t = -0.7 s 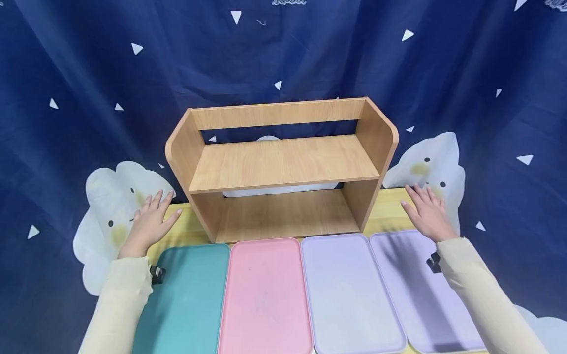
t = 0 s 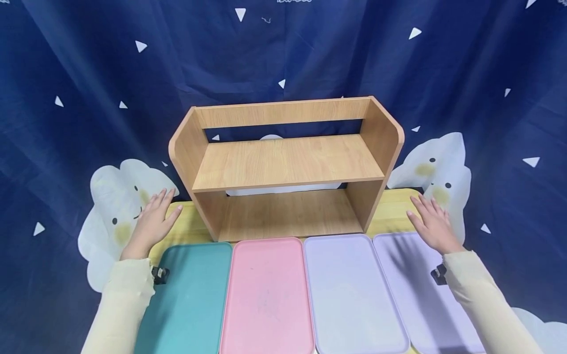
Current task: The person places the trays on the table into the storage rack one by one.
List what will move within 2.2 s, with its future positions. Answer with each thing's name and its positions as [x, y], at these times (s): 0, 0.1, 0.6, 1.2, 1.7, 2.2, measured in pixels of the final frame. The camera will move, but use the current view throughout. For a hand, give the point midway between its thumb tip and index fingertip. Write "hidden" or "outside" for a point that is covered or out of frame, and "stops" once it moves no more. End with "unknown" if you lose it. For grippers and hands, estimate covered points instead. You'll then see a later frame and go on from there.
left hand: [173, 197] [172, 196] [174, 188] [173, 179] [176, 171] [182, 165]
right hand: [412, 204] [412, 206] [420, 213] [425, 226] [438, 241] [452, 258]

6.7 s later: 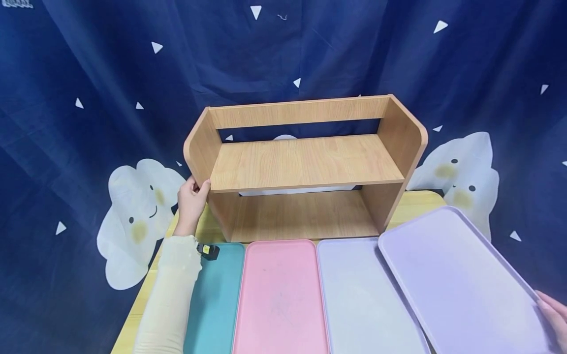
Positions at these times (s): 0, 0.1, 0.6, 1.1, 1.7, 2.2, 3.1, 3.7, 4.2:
lavender tray: [466, 290] [459, 289] [427, 281] [411, 285] [382, 274] [358, 253] [320, 205] [302, 193] [287, 182]
right hand: [539, 299] [534, 298] [499, 291] [482, 291] [453, 272] [429, 248] [388, 207] [363, 197] [342, 189]

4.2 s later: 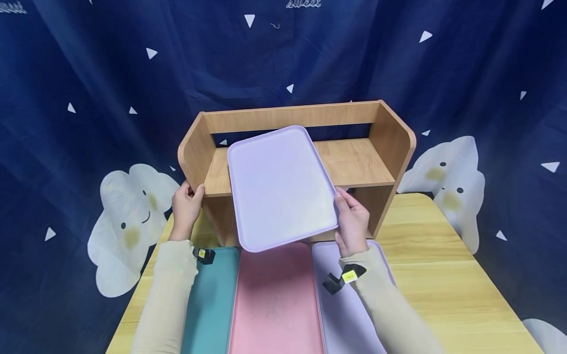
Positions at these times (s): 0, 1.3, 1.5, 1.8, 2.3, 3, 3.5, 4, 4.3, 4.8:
lavender tray: [281, 185] [263, 176] [263, 175] [261, 175] [256, 176] stops
right hand: [335, 191] [308, 183] [306, 184] [304, 186] [297, 185] [296, 185] [331, 198] [364, 237] [372, 257] [396, 282]

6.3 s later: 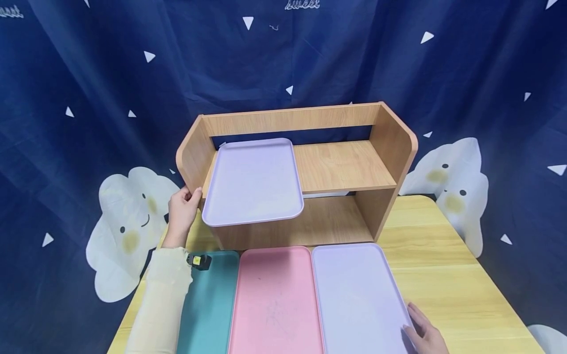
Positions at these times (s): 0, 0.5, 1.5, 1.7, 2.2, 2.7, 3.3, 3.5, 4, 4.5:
pale lavender tray: [361, 304] [361, 304] [364, 301] [365, 299] [367, 298] [367, 296] [374, 291] [377, 288] [387, 277] [403, 254]
right hand: [405, 320] [408, 323] [415, 314] [418, 310] [419, 303] [419, 300] [427, 296] [432, 294] [451, 283] [473, 269]

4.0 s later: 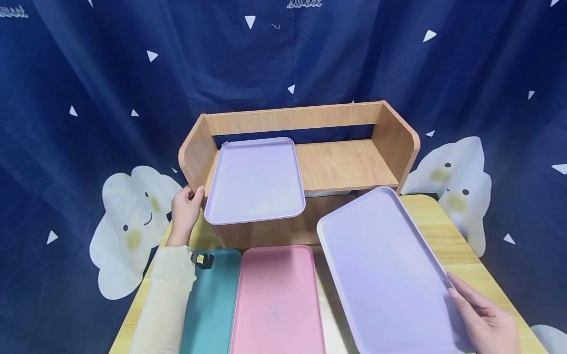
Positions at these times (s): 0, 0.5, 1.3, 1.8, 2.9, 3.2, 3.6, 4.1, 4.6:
pale lavender tray: [389, 275] [403, 252] [392, 202] [368, 185] [356, 173] [355, 176] [350, 173] [348, 172] [345, 173]
right hand: [453, 283] [476, 269] [462, 214] [429, 189] [406, 171] [404, 176] [399, 173] [401, 174] [396, 172]

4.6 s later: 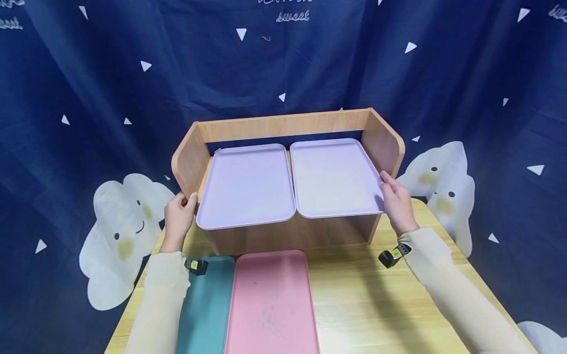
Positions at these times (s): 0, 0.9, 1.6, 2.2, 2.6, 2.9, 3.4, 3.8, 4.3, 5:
pink tray: [271, 311] [271, 311] [271, 311] [271, 311] [271, 311] [271, 311] [271, 311] [278, 311] [284, 310] [284, 308]
right hand: [384, 175] [406, 210] [353, 260] [318, 293] [310, 308] [309, 321] [311, 334] [319, 328] [327, 321] [327, 318]

